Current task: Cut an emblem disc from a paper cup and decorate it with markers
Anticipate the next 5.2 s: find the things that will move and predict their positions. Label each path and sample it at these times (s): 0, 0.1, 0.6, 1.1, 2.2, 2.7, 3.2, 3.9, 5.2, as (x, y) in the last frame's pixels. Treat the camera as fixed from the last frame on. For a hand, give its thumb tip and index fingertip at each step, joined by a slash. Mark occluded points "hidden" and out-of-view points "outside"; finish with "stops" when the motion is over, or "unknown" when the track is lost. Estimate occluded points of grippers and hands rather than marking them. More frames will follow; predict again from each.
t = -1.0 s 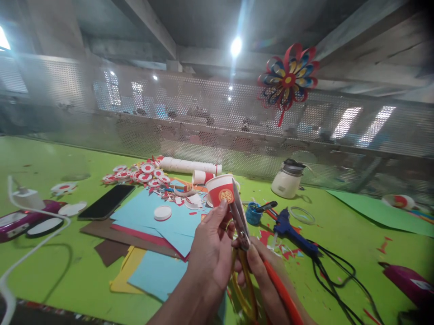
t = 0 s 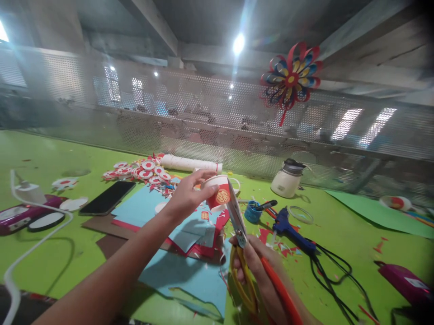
left hand: (220, 186)/(218, 175) (222, 192)/(220, 180) (228, 200)/(224, 185) (226, 199)/(224, 187) (227, 199)/(225, 187) (228, 199)/(226, 191) stops
right hand: (242, 241)/(229, 245) (241, 241)/(228, 245) (246, 242)/(228, 241) (250, 241)/(227, 245) stops

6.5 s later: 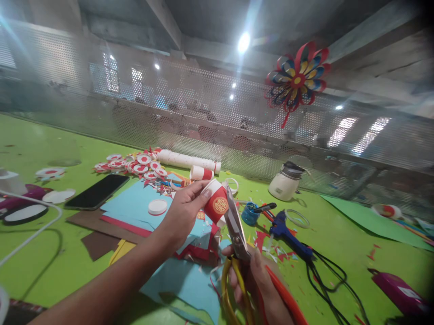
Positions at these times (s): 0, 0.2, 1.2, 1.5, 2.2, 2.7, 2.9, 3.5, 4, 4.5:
large scissors with red and yellow handles: (240, 247) (240, 248) (239, 249) (239, 250) (239, 249) (239, 249) (238, 250) (236, 252) (235, 254) (234, 255)
red and white paper cup: (216, 202) (215, 203) (214, 204) (213, 204) (214, 204) (214, 205) (214, 205) (211, 207) (208, 207) (205, 209)
left hand: (219, 190)/(224, 184) (218, 190)/(223, 184) (216, 188)/(215, 188) (215, 188)/(216, 187) (215, 189)/(216, 187) (216, 189)/(216, 188) (216, 189)/(216, 189) (215, 189)/(213, 187) stops
right hand: (251, 246)/(224, 254) (249, 248)/(223, 255) (250, 246)/(223, 256) (250, 249)/(225, 256) (254, 249)/(226, 256) (254, 249)/(225, 254) (253, 249)/(225, 255) (248, 248)/(223, 259) (247, 251)/(222, 264) (246, 252)/(220, 270)

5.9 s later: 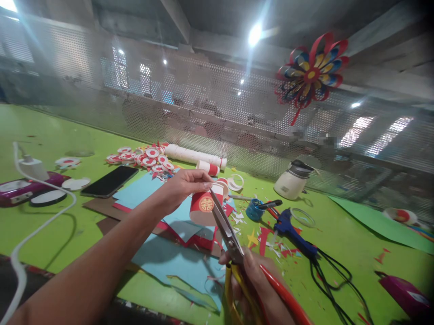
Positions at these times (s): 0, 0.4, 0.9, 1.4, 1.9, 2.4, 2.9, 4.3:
large scissors with red and yellow handles: (233, 248) (240, 243) (248, 235) (243, 236) (243, 236) (244, 237) stops
red and white paper cup: (205, 204) (217, 196) (232, 186) (223, 185) stops
left hand: (215, 188)/(213, 188) (204, 165)/(203, 175) (232, 188)/(245, 211) (222, 185)/(224, 190) (222, 187)/(223, 191) (222, 187)/(223, 189) (221, 186)/(222, 189) (219, 184)/(219, 189)
right hand: (243, 250)/(223, 266) (250, 237)/(226, 254) (261, 232)/(234, 248) (255, 236)/(228, 250) (255, 236)/(225, 247) (256, 235)/(226, 251) (254, 236)/(229, 251) (252, 238)/(230, 255)

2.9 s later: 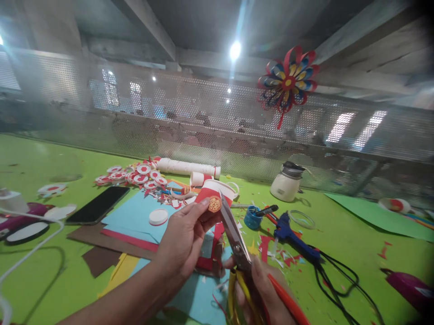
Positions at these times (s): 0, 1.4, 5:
left hand: (212, 201)/(214, 203) (209, 199)/(210, 203) (204, 202)/(196, 206)

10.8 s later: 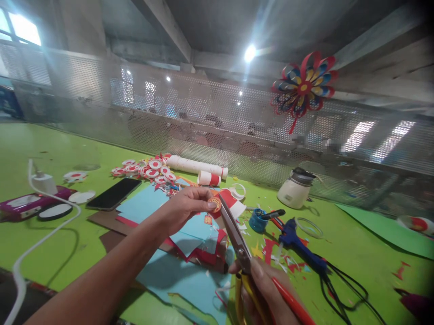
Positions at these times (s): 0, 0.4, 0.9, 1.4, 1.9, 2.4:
large scissors with red and yellow handles: hidden hidden hidden (243, 255) (251, 245) (243, 247)
red and white paper cup: (230, 205) (230, 205) (228, 207) (241, 200) stops
gold and red emblem disc: (215, 205) (214, 205) (213, 207) (215, 203) (228, 196) (221, 199)
left hand: (218, 207)/(213, 209) (217, 209)/(211, 210) (213, 209)/(209, 210) (220, 206)/(216, 209) (229, 200)/(224, 192) (230, 204)/(221, 206)

